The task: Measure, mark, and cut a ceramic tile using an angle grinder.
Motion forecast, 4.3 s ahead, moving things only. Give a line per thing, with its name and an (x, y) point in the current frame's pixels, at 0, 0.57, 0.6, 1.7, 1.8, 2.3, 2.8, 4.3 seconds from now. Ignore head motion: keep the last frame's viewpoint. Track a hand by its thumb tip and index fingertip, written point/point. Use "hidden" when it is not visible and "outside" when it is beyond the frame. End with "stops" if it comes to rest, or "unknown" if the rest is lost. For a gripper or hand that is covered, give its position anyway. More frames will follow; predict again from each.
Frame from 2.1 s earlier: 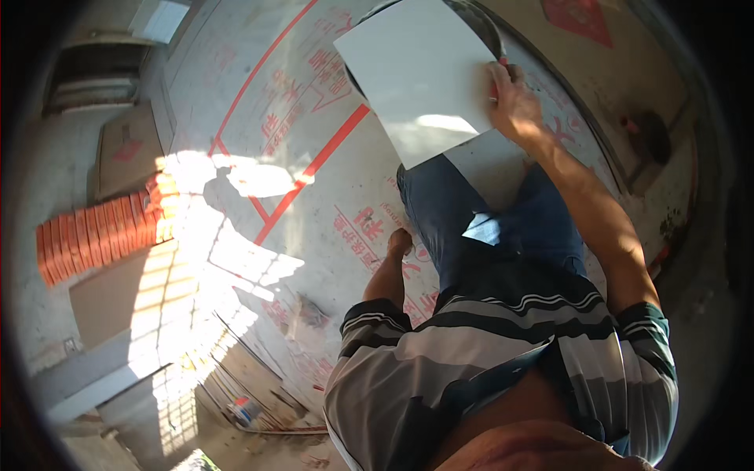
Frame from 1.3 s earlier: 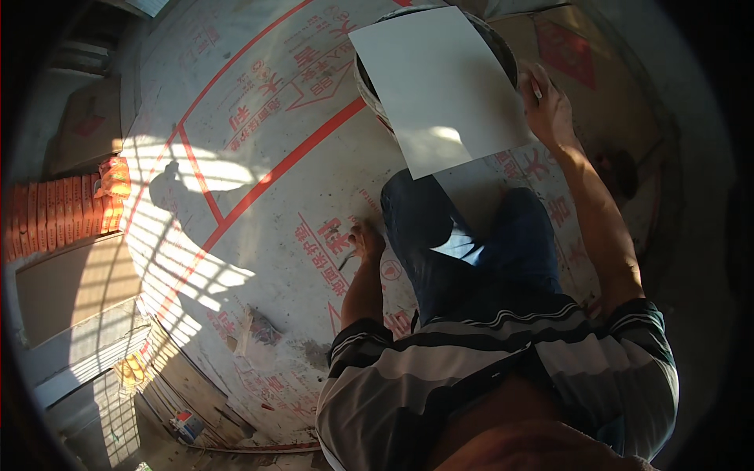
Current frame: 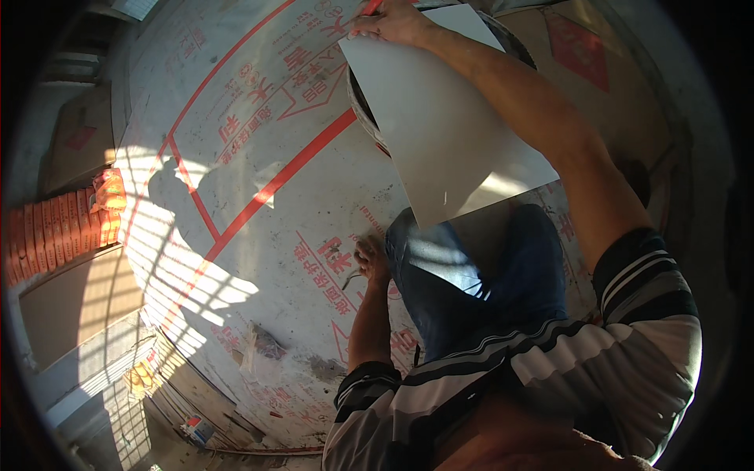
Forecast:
red pencil: (371, 7) (371, 15) (374, 16) (561, 224) (567, 228) (595, 246) hidden hidden
blue and white tape measure: (365, 258) hidden hidden (559, 230) (568, 236) (582, 249) (574, 321) hidden
left hand: (388, 253)/(368, 237) (379, 247)/(357, 237) (377, 245)/(354, 235) (571, 227)/(565, 200) (583, 240)/(574, 208) (586, 218)/(577, 217) (617, 150)/(609, 115) (549, 228)/(544, 206)
right hand: (355, 26)/(363, 24) (350, 31)/(351, 24) (352, 34)/(353, 25) (550, 264)/(550, 209) (556, 268)/(554, 219) (583, 284)/(583, 236) (567, 328)/(576, 313) (589, 313)/(591, 318)

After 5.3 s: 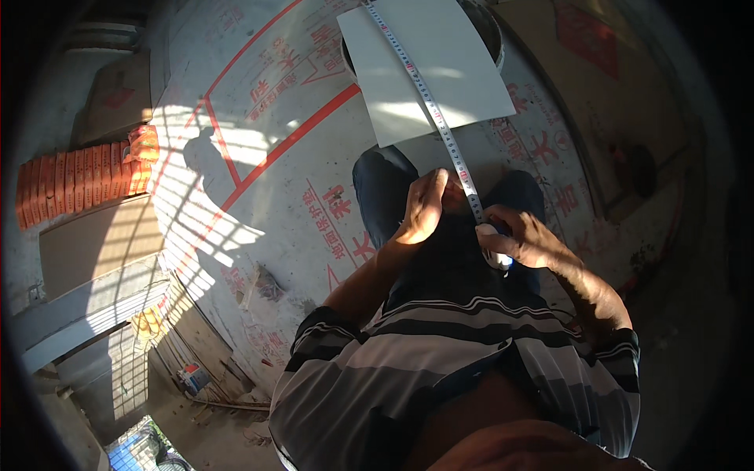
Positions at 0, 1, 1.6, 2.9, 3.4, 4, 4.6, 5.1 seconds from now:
red pencil: hidden hidden hidden hidden hidden (449, 31) outside outside
blue and white tape measure: (495, 247) (432, 256) (423, 255) (401, 202) (413, 192) (391, 174) (403, 172) (401, 176)
left hand: (442, 171)/(460, 181) (408, 180)/(422, 183) (400, 178)/(416, 181) (407, 198)/(400, 174) (415, 197)/(425, 176) (377, 139)/(391, 146) (388, 139)/(404, 147) (386, 143)/(404, 152)
right hand: (486, 239)/(489, 230) (420, 253)/(436, 243) (409, 253)/(432, 244) (388, 224)/(400, 186) (417, 214)/(433, 182) outside/(449, 20) (356, 1)/(358, 4) (355, 7)/(355, 8)

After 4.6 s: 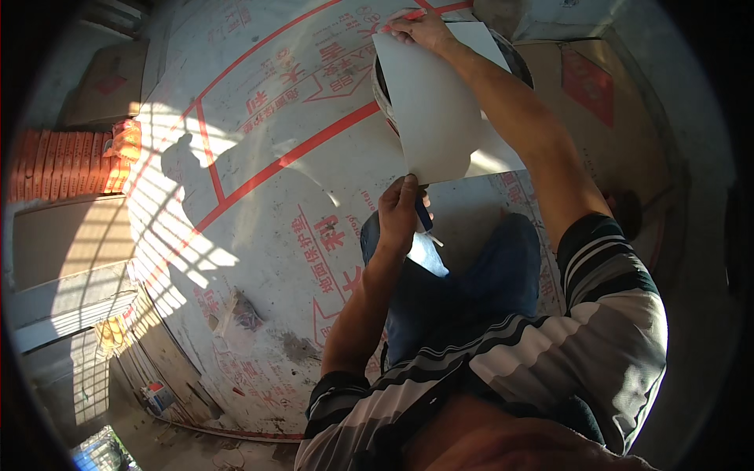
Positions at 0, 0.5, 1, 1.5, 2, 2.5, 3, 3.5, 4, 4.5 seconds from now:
red pencil: (403, 19) (397, 20) (382, 28) (378, 31) (388, 39) (388, 40) (388, 42) (397, 56) (393, 49) (394, 46)
right hand: (391, 23)/(391, 26) (386, 28)/(386, 30) (386, 25)/(388, 29) (388, 27)/(394, 30) (384, 30)/(390, 33) (385, 27)/(390, 32) (386, 34)/(394, 40) (399, 45)/(406, 52) (395, 38)/(398, 46) (391, 32)/(396, 41)

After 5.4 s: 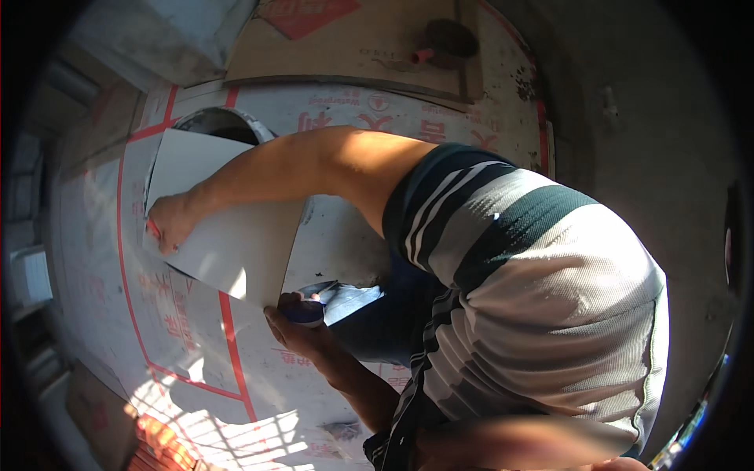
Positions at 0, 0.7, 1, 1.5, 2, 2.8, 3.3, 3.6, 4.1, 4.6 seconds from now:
red pencil: (153, 228) (142, 239) (164, 220) (174, 235) (186, 237) (191, 235) (190, 221) (191, 214) (265, 143) (363, 107)
blue and white tape measure: (303, 313) (326, 285) (247, 336) (243, 365) (250, 368) (259, 369) (263, 369) (265, 372) (262, 403) (349, 348)
left hand: (264, 310)/(280, 295) (257, 319)/(278, 306) (274, 308)/(288, 296) (273, 300)/(293, 289) (273, 299)/(290, 287) (273, 297)/(287, 282) (273, 296)/(288, 282) (273, 295)/(289, 282) (259, 339)/(265, 330) (348, 329)/(346, 335)
right hand: (167, 251)/(170, 244) (161, 263)/(163, 248) (169, 241)/(176, 230) (166, 229)/(174, 220) (180, 234)/(187, 223) (185, 230)/(190, 227) (193, 238)/(199, 234) (197, 243)/(205, 236) (238, 158)/(239, 164) (342, 117)/(342, 117)

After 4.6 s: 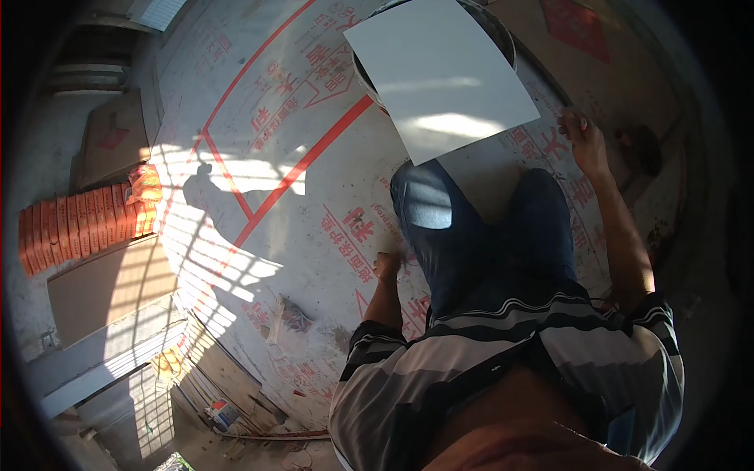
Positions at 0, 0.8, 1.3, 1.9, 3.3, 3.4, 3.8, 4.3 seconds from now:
white ceramic tile: (438, 73) (435, 83) (437, 80) (458, 88) (444, 84) stops
red pencil: (582, 124) (516, 54) (563, 143) (584, 214) hidden hidden hidden (580, 205)
blue and white tape measure: (388, 260) hidden hidden hidden (398, 273) (398, 273) (395, 272) (388, 237)
left hand: (389, 251)/(381, 254) (425, 142)/(439, 159) (445, 143)/(458, 142) (441, 146)/(463, 154) (343, 191)/(351, 191) (351, 217)/(344, 220) (418, 269)/(395, 258) (359, 223)/(370, 205)
right hand: (567, 114)/(563, 114) (506, 58)/(515, 59) (532, 51)/(540, 50) (581, 213)/(582, 217) (582, 254)/(580, 254) (590, 252)/(591, 248) (601, 212)/(604, 218) (561, 202)/(558, 193)

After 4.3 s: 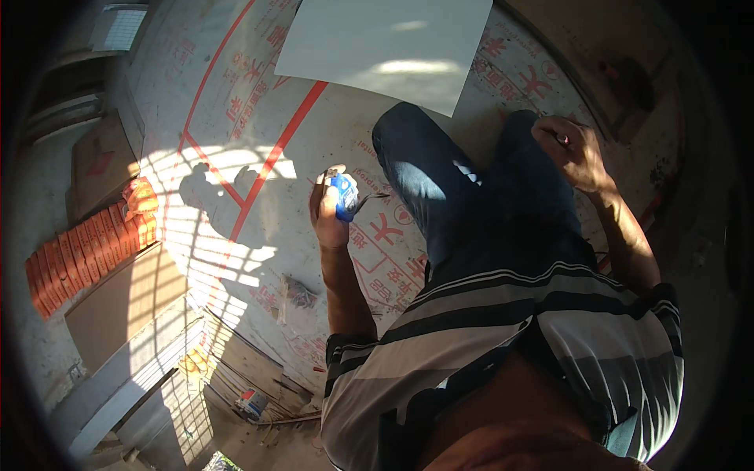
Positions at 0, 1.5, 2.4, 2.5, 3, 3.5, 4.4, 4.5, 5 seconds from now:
red pencil: (562, 138) hidden hidden hidden hidden hidden hidden hidden (647, 168)
blue and white tape measure: (343, 197) (664, 99) (672, 113) (671, 112) (673, 114) (674, 116) (697, 148) (699, 157) (681, 168)
left hand: (329, 189)/(340, 170) (620, 82)/(612, 74) (647, 96)/(641, 90) (647, 95)/(641, 88) (649, 97)/(645, 89) (652, 103)/(648, 92) (648, 117)/(643, 124) (647, 124)/(645, 135) (637, 143)/(636, 148)
right hand: (540, 136)/(536, 127) (605, 169)/(603, 178) (612, 166)/(608, 178) (612, 166)/(608, 177) (612, 167)/(609, 178) (612, 167)/(608, 177) (620, 159)/(618, 170) (636, 142)/(629, 143) (643, 164)/(654, 155)

